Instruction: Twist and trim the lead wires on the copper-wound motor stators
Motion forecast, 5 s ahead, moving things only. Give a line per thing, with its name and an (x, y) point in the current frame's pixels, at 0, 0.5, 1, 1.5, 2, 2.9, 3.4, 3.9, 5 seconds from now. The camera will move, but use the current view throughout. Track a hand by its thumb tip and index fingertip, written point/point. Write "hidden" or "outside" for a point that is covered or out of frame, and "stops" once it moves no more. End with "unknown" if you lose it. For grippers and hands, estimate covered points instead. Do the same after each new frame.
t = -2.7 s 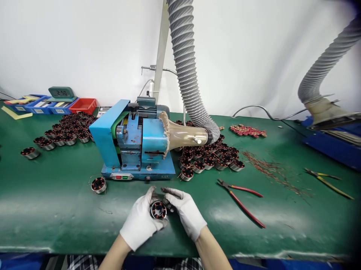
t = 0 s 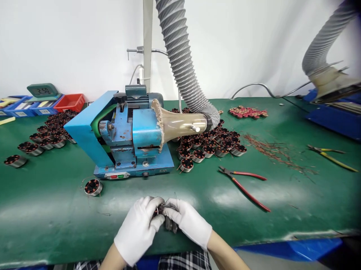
copper-wound motor stator: (159, 211) (158, 210) (158, 207) (152, 213) (152, 215) (160, 226) (160, 226) (159, 226) (142, 206)
left hand: (159, 215)/(164, 203) (158, 211)/(162, 214) (157, 211)/(161, 213) (159, 224)/(156, 195) (162, 228)/(163, 221) (166, 240)/(167, 223) (166, 241)/(173, 244) (163, 241)/(162, 233) (150, 216)/(142, 192)
right hand: (163, 207)/(163, 216) (169, 201)/(170, 210) (175, 210)/(169, 195) (163, 208)/(159, 203) (173, 214)/(168, 220) (184, 222)/(174, 228) (183, 219)/(170, 218) (178, 219)/(174, 228) (187, 184)/(181, 185)

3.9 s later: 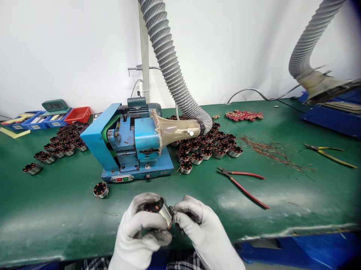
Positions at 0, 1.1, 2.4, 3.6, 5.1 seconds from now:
copper-wound motor stator: (160, 214) (147, 206) (158, 213) stops
left hand: (164, 228)/(163, 219) (154, 216)/(145, 193) (163, 226)/(160, 200) (162, 224)/(154, 219) (164, 226)/(158, 201)
right hand: (177, 209)/(173, 218) (187, 185)/(182, 186) (159, 181)/(163, 191) (162, 204)/(160, 199) (171, 173)/(169, 176)

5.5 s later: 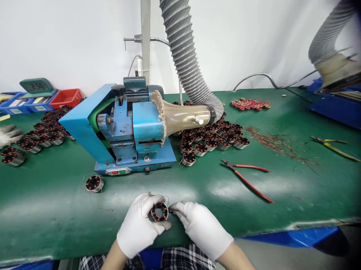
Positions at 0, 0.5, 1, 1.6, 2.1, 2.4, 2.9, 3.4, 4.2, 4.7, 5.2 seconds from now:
copper-wound motor stator: (159, 212) (160, 212) (162, 222) (165, 213) (161, 224) (160, 214) (152, 211) (152, 212) (151, 214) (155, 221) (157, 215)
left hand: (163, 222)/(163, 201) (163, 225)/(162, 197) (168, 238)/(163, 202) (164, 228)/(163, 223) (165, 234)/(169, 225) (160, 224)/(160, 216) (156, 219)/(155, 199) (158, 222)/(154, 200) (157, 226)/(156, 202) (160, 238)/(160, 222) (159, 226)/(153, 226)
right hand: (175, 210)/(168, 213) (172, 219)/(166, 197) (178, 216)/(175, 228) (195, 217)/(181, 217) (182, 218)/(184, 235) (180, 211)/(177, 222) (175, 210)/(175, 218) (163, 209)/(159, 211) (169, 216)/(162, 216) (172, 218)/(173, 234) (192, 223)/(175, 217)

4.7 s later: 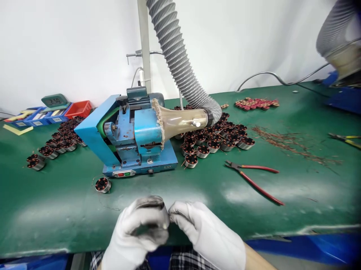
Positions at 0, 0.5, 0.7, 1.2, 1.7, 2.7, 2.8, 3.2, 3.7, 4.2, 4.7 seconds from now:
copper-wound motor stator: (155, 215) (158, 211) (159, 220) (157, 221) (161, 230) (161, 214) (159, 219) (154, 218) (150, 216) (151, 216) (147, 213)
left hand: (160, 230)/(160, 215) (160, 222)/(154, 220) (163, 225)/(152, 198) (167, 227)/(156, 199) (166, 240)/(163, 209) (160, 231)/(164, 225) (160, 229)/(160, 210) (150, 224)/(151, 208) (155, 223)/(150, 207) (155, 223)/(153, 205) (147, 225)/(118, 198)
right hand: (172, 214)/(173, 229) (190, 219)/(175, 213) (180, 212)/(175, 222) (200, 215)/(184, 195) (183, 223)/(173, 229) (176, 210)/(179, 225) (176, 210)/(177, 225) (168, 207)/(169, 221) (184, 199)/(183, 205) (165, 207)/(164, 215) (220, 173)/(223, 171)

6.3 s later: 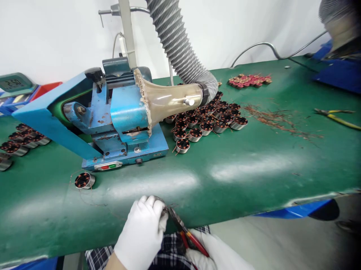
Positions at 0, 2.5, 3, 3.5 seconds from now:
copper-wound motor stator: (160, 208) hidden hidden (144, 205)
red-handled cutting pliers: (185, 232) hidden (182, 225) (190, 213)
left hand: (159, 214)/(163, 213) (155, 203)/(160, 204) (157, 209)/(165, 209) (148, 202)/(148, 191)

